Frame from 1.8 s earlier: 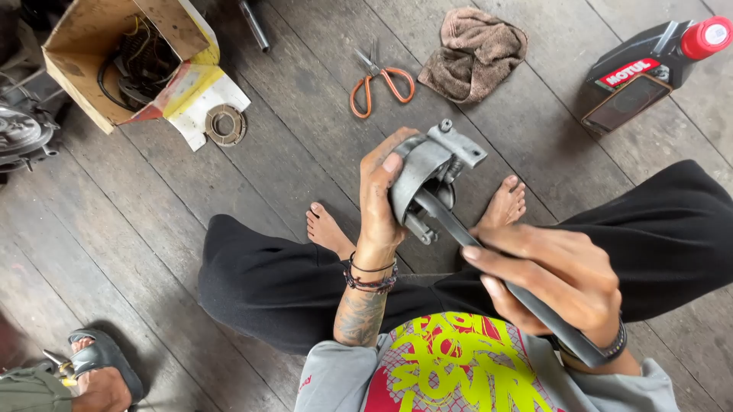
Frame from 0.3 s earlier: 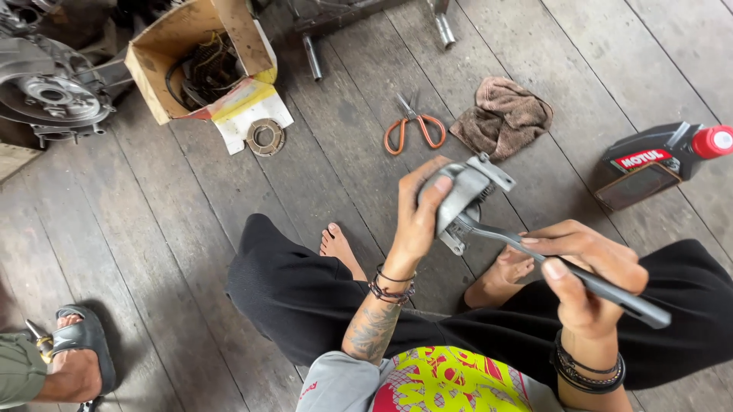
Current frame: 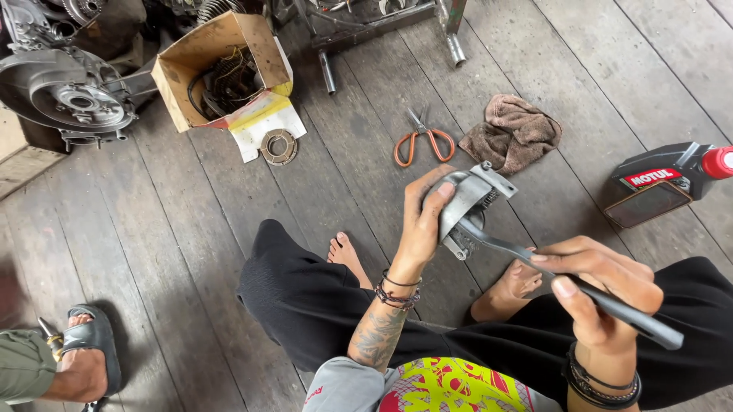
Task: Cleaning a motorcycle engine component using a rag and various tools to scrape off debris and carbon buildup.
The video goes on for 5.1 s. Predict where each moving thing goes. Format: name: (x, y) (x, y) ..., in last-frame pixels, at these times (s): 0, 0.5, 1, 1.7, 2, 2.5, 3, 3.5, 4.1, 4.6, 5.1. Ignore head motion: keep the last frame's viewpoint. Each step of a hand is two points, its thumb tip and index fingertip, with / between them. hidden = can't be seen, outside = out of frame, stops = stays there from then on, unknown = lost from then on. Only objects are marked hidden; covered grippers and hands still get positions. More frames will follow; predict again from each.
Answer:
grey metal engine housing: (471, 206) (464, 203) (446, 207) (459, 220) (465, 222) (471, 216) (470, 215) (473, 213) (469, 210) (470, 210) (412, 193)
black-handled wire brush: (564, 275) (573, 297) (608, 292) (568, 283) (563, 272) (558, 263) (555, 252) (561, 245) (585, 256) (574, 241) (539, 194)
left hand: (451, 182)/(469, 185) (443, 181)/(463, 183) (410, 184)/(444, 170) (425, 197)/(468, 193) (437, 198)/(471, 189) (444, 191)/(476, 190) (442, 194)/(470, 186) (449, 191)/(471, 196) (445, 187)/(470, 192) (445, 185)/(471, 188) (377, 167)/(405, 160)
right hand: (559, 274)/(543, 265) (563, 298)/(542, 282) (621, 314)/(599, 298) (581, 322)/(551, 309) (582, 315)/(558, 306) (574, 315)/(548, 303) (571, 303)/(545, 294) (565, 301)/(543, 295) (601, 307)/(573, 294) (579, 294)/(555, 284) (515, 195)/(515, 190)

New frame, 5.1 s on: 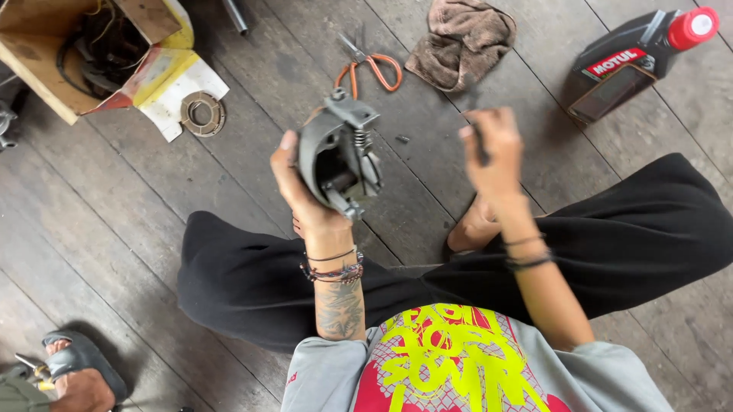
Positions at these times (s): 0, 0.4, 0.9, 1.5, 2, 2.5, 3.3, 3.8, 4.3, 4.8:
grey metal engine housing: (340, 154) (340, 148) (357, 146) (373, 140) (422, 132) (416, 161) (421, 179) (428, 147) (410, 142) (428, 162)
black-handled wire brush: (479, 135) (423, 171) (419, 188) stops
brown rag: (462, 42) (462, 42) (465, 30) (461, 42) hidden hidden hidden (494, 132) hidden hidden
left hand: (286, 134)/(323, 114) (298, 125)/(324, 137) (321, 120)/(349, 103) (328, 107)/(357, 97) (403, 79)/(433, 77) (408, 109)/(426, 128) (417, 130)/(428, 132) (398, 109)/(426, 111) (385, 137)/(407, 100) (413, 194)/(410, 136)
right hand: (466, 124)/(465, 116) (425, 189)/(418, 175) (462, 93)/(462, 91) (467, 78)/(468, 80) (463, 129)/(429, 125) (456, 142)/(435, 152) (471, 180)/(430, 170) (545, 122)/(556, 110) (453, 176)/(445, 162) (446, 207)/(476, 169)

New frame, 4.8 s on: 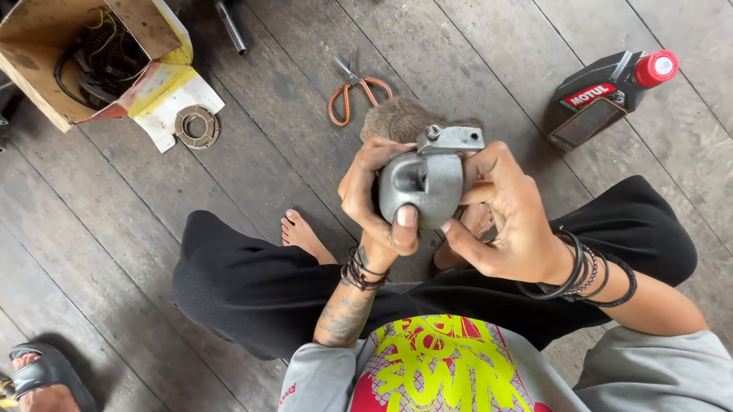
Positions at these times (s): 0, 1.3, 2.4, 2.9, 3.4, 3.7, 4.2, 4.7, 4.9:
grey metal engine housing: (424, 181) (432, 168) (426, 180) (401, 168) (416, 147) (418, 151) (405, 128) (367, 102) (373, 105)
brown rag: (403, 121) (483, 200) (477, 174) (525, 138) (532, 82) (486, 107) (467, 115) (535, 117) (573, 65)
left hand: (410, 209)/(407, 156) (416, 185)/(414, 141) (383, 171)/(406, 132) (360, 137)/(420, 136) (373, 131)/(409, 113) (383, 138)/(411, 121) (367, 93)/(420, 93) (325, 93)/(360, 86) (332, 99)/(377, 84)
right hand: (439, 223)/(467, 189) (442, 210)/(478, 159) (469, 213)/(439, 209) (590, 93)/(610, 87) (589, 70)/(578, 28) (526, 87)/(516, 68) (460, 152)/(469, 93) (589, 72)/(580, 42) (588, 85)/outside

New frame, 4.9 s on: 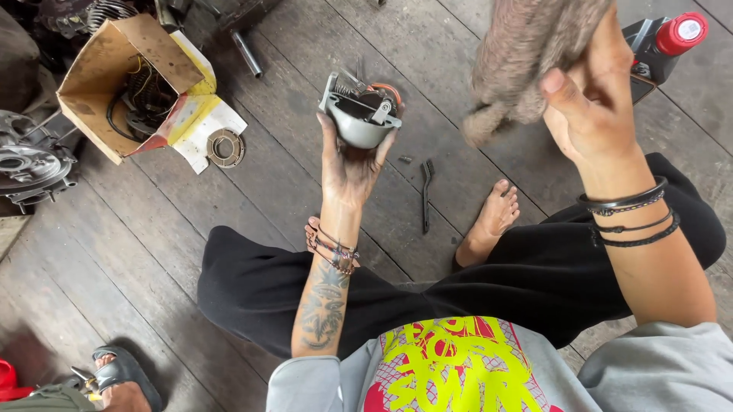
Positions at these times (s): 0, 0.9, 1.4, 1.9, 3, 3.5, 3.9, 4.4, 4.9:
grey metal engine housing: (360, 114) (367, 160) (352, 155) (336, 149) (326, 142) (356, 142) (328, 138) (333, 163) (355, 173)
brown rag: (529, 57) (399, 224) (427, 184) (394, 155) (404, 204) (492, 161) (417, 139) (403, 164) (419, 166)
left hand: (317, 114)/(364, 93) (389, 190)/(395, 145) (358, 189)/(373, 142) (344, 181)/(353, 130) (335, 177)/(335, 121) (390, 167)/(366, 126) (334, 178)/(343, 124) (336, 195)/(347, 151) (377, 203)/(367, 155)
right hand: (547, 76)/outside (385, 207)/(406, 201) (405, 196)/(384, 187) (390, 165)/(366, 152) (390, 166)/(370, 142) (399, 165)/(406, 175) (423, 154)/(415, 148) (383, 155)/(386, 133) (386, 135)/(380, 130)

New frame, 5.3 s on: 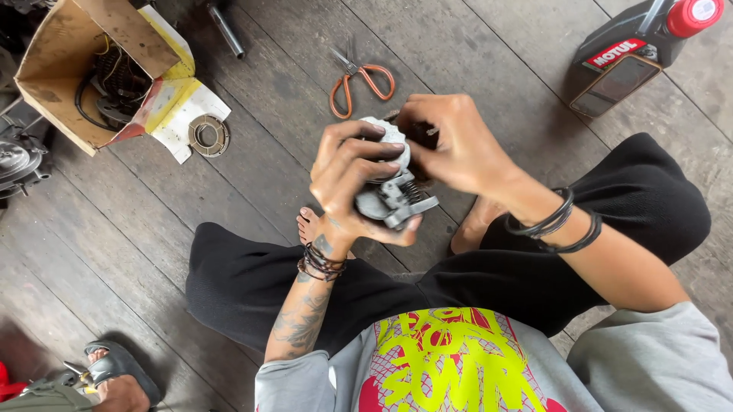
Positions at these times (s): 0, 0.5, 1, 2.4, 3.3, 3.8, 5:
grey metal engine housing: (389, 181) (351, 204) (323, 185) (249, 238) (246, 210) (232, 187) (264, 206)
black-handled wire brush: hidden hidden hidden (418, 49) (330, 247) (338, 204) (361, 145)
brown rag: (421, 143) (426, 179) (419, 153) (428, 36) stops
left hand: (428, 221)/(399, 171) (382, 259)/(362, 190) (307, 238)/(322, 172) (193, 244)/(242, 215) (251, 244)/(267, 169) (189, 215)/(231, 158) (222, 237)/(256, 147)
right hand: (405, 146)/(408, 142) (396, 168)/(389, 152) (423, 104)/(415, 110) (445, 46)/(442, 53) (376, 214)/(408, 242) (380, 191)/(386, 176) (428, 116)/(446, 91)

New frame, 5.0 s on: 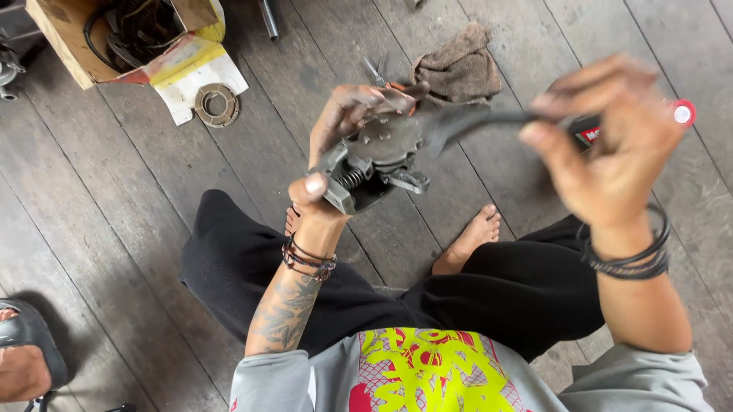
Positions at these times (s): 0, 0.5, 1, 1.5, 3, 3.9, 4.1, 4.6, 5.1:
grey metal engine housing: (372, 160) (352, 161) (306, 119) (278, 138) (406, 196) (405, 204) (380, 171) stops
black-handled wire brush: (521, 117) (523, 96) (422, 181) (408, 204) (408, 204) (408, 204) (408, 204) hidden hidden
orange-handled scissors: (384, 80) (384, 80) (384, 80) (377, 84) (511, 241) outside hidden (514, 164) (513, 163)
left hand: (326, 179)/(378, 104) (284, 158)/(354, 110) (250, 115)/(305, 87) (223, 130)/(273, 118) (363, 170)/(442, 142) (372, 209)/(432, 159) (347, 182)/(396, 132) (387, 187)/(398, 130) (386, 194)/(397, 138)
right hand: (526, 121)/(544, 105) (517, 99)/(539, 97) (423, 187)/(426, 183) (383, 108)/(389, 84) (561, 147)/(533, 102) (690, 191)/(656, 166) (630, 211)/(624, 180) (497, 200)/(523, 193) (497, 193)/(523, 193)

